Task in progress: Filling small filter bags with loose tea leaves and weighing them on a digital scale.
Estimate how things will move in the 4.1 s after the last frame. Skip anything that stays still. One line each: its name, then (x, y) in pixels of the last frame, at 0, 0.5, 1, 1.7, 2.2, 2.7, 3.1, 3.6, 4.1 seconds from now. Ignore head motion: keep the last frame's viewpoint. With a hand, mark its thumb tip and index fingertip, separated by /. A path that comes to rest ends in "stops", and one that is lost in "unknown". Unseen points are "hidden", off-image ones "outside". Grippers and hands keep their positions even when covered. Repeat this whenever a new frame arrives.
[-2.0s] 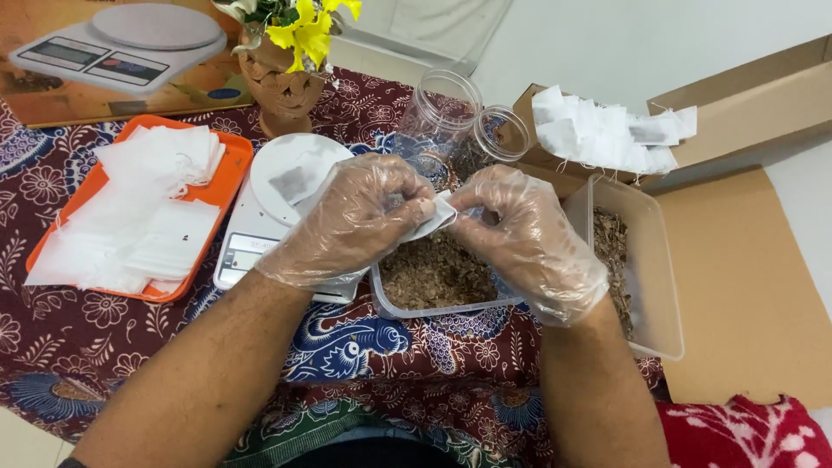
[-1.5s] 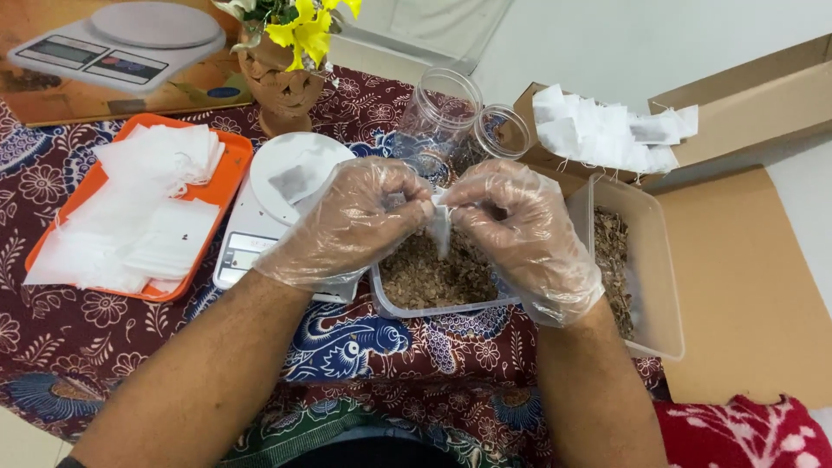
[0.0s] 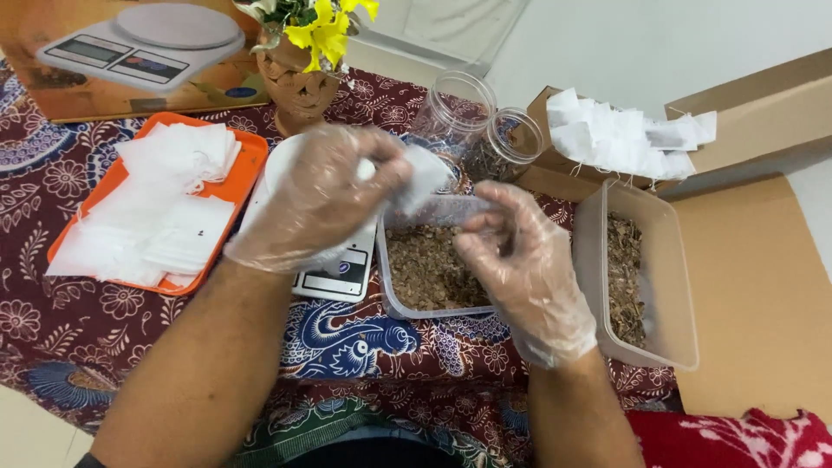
filled white tea bag: (419, 179) (370, 188) (334, 194) (331, 204) (331, 204) (338, 194) (332, 189) (332, 159) (452, 180)
filled white tea bag: hidden hidden hidden hidden hidden hidden hidden (338, 177) (427, 167)
left hand: (406, 166)/(411, 187) (332, 174)/(332, 185) (326, 190)/(331, 186) (333, 164)/(326, 182) (322, 154)/(323, 177) (358, 218)/(320, 147) (341, 195)/(319, 150) (340, 164)/(354, 174) (467, 198)/(469, 157)
right hand: (453, 246)/(472, 196) (452, 281)/(454, 254) (454, 277)/(456, 259) (444, 278)/(451, 261) (443, 279)/(450, 262) (444, 279)/(450, 263) (445, 279)/(449, 265) (447, 280)/(449, 265) (448, 218)/(456, 197)

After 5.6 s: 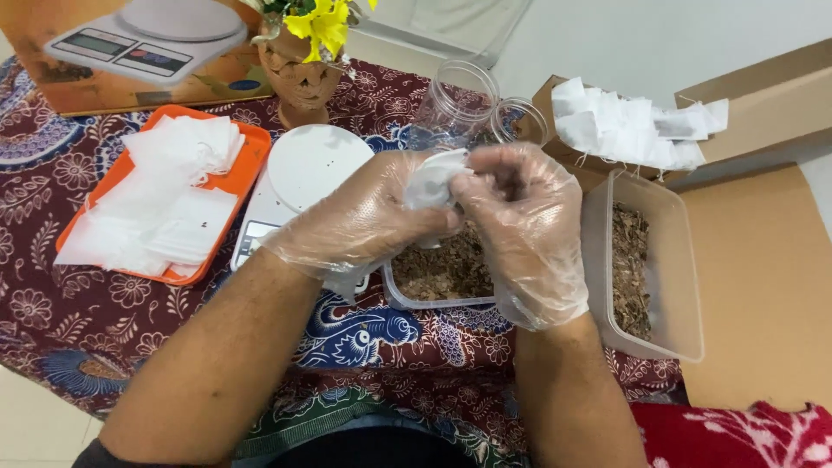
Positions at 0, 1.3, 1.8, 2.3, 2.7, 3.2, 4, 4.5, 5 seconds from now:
filled white tea bag: (435, 179) (670, 85) (695, 99) (678, 114) stops
filled white tea bag: (432, 169) (667, 88) (690, 106) (674, 119) (672, 120) (669, 117) hidden hidden hidden
white drawstring filter bag: hidden hidden hidden hidden hidden hidden (175, 152) (165, 150) (174, 128)
empty white filter bag: hidden hidden hidden hidden hidden hidden (173, 148) (163, 146) (173, 125)
left hand: (489, 224)/(499, 173) (441, 141)/(425, 128) (439, 142)/(424, 135) (438, 148)/(425, 139) (435, 145)/(423, 138) (438, 158)/(430, 147) (163, 161)/(144, 119) (178, 170)/(154, 138) (146, 108)/(160, 122)
right hand: (458, 179)/(470, 162) (674, 91)/(679, 98) (712, 109)/(725, 94) (697, 151)/(662, 124) (677, 144)/(708, 136) (700, 98)/(685, 98) (498, 281)/(496, 254) (501, 276)/(500, 250) (502, 274)/(502, 249)

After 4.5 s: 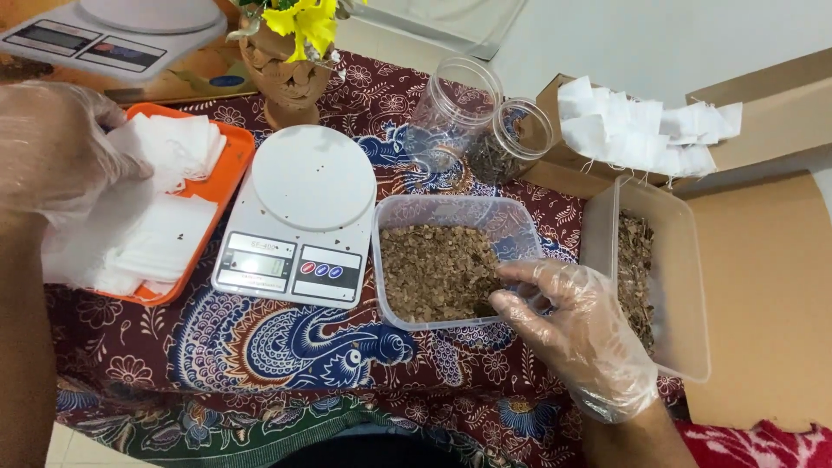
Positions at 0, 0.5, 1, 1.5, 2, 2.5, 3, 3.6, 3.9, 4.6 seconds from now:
white drawstring filter bag: (137, 149) (143, 127) (287, 201) (378, 270) (411, 248) (442, 230) (454, 259) (456, 286) stops
empty white filter bag: (133, 147) (139, 126) (283, 198) (366, 269) (350, 231) (260, 195) (154, 151) stops
left hand: (152, 171)/(124, 136) (110, 105)/(127, 122) (273, 170)/(273, 179) (374, 243)/(361, 272) (323, 204)/(333, 219) (240, 139)/(176, 82) (467, 237)/(447, 275) (471, 262)/(465, 286) (476, 265)/(467, 296) (477, 261)/(480, 263)
right hand: (497, 299)/(496, 269) (499, 298)/(498, 268) (468, 290)/(459, 272) (415, 278)/(415, 299) (442, 243)/(443, 255) (473, 235)/(475, 242) (468, 256)/(464, 266) (474, 282)/(470, 296) (472, 284)/(472, 298) (468, 275)/(473, 293)

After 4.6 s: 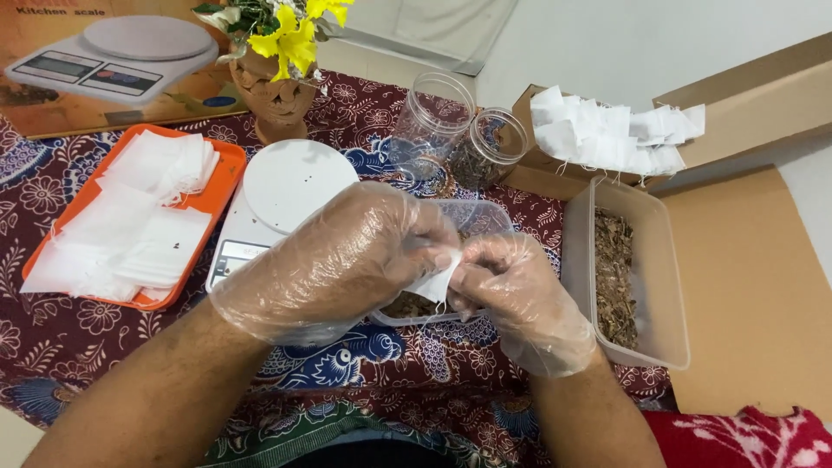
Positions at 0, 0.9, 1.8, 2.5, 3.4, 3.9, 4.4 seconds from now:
white drawstring filter bag: (435, 277) (437, 215) (417, 225) (418, 240) (425, 219) (434, 213) (429, 210)
left hand: (448, 251)/(451, 254) (440, 213)/(415, 250) (416, 205)/(405, 234) (440, 225)/(448, 221) (440, 235)/(460, 214) (426, 213)/(442, 200) (419, 213)/(436, 196)
right hand: (445, 269)/(450, 285) (448, 238)/(443, 245) (421, 232)/(412, 232) (429, 221)/(426, 215) (444, 219)/(439, 216) (436, 220)/(430, 221) (431, 223)/(430, 216)

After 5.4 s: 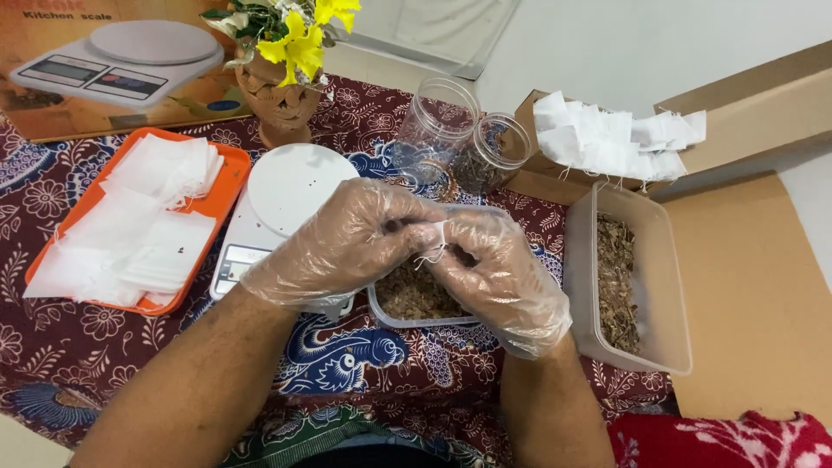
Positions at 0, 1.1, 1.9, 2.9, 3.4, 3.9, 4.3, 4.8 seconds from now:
left hand: (444, 226)/(466, 219) (437, 213)/(440, 228) (443, 218)/(440, 231) (427, 212)/(431, 220) (437, 222)/(432, 226) (442, 221)/(435, 222) (433, 216)/(430, 219) (423, 211)/(426, 213)
right hand: (418, 238)/(398, 223) (434, 229)/(432, 232) (447, 232)/(442, 232) (447, 271)/(442, 268) (468, 221)/(466, 217) (457, 212)/(453, 202) (473, 209)/(467, 202) (421, 271)/(432, 261)

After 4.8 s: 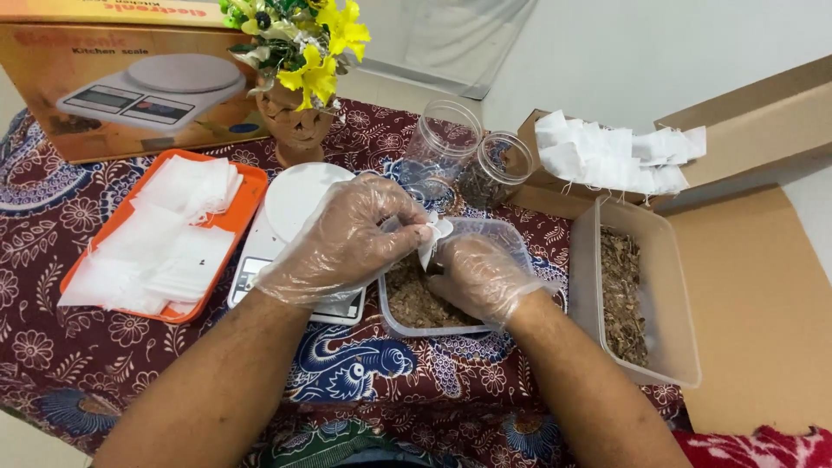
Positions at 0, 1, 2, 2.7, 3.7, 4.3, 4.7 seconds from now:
left hand: (426, 223)/(429, 226) (431, 231)/(431, 234) (428, 232)/(425, 236) (429, 235)/(430, 240) (431, 234)/(435, 231) (432, 235)/(431, 244) (436, 219)/(444, 229)
right hand: (426, 282)/(437, 273) (443, 229)/(441, 231) (427, 296)/(437, 291) (449, 231)/(443, 230) (459, 267)/(451, 256) (454, 255)/(440, 246) (450, 249)/(433, 243)

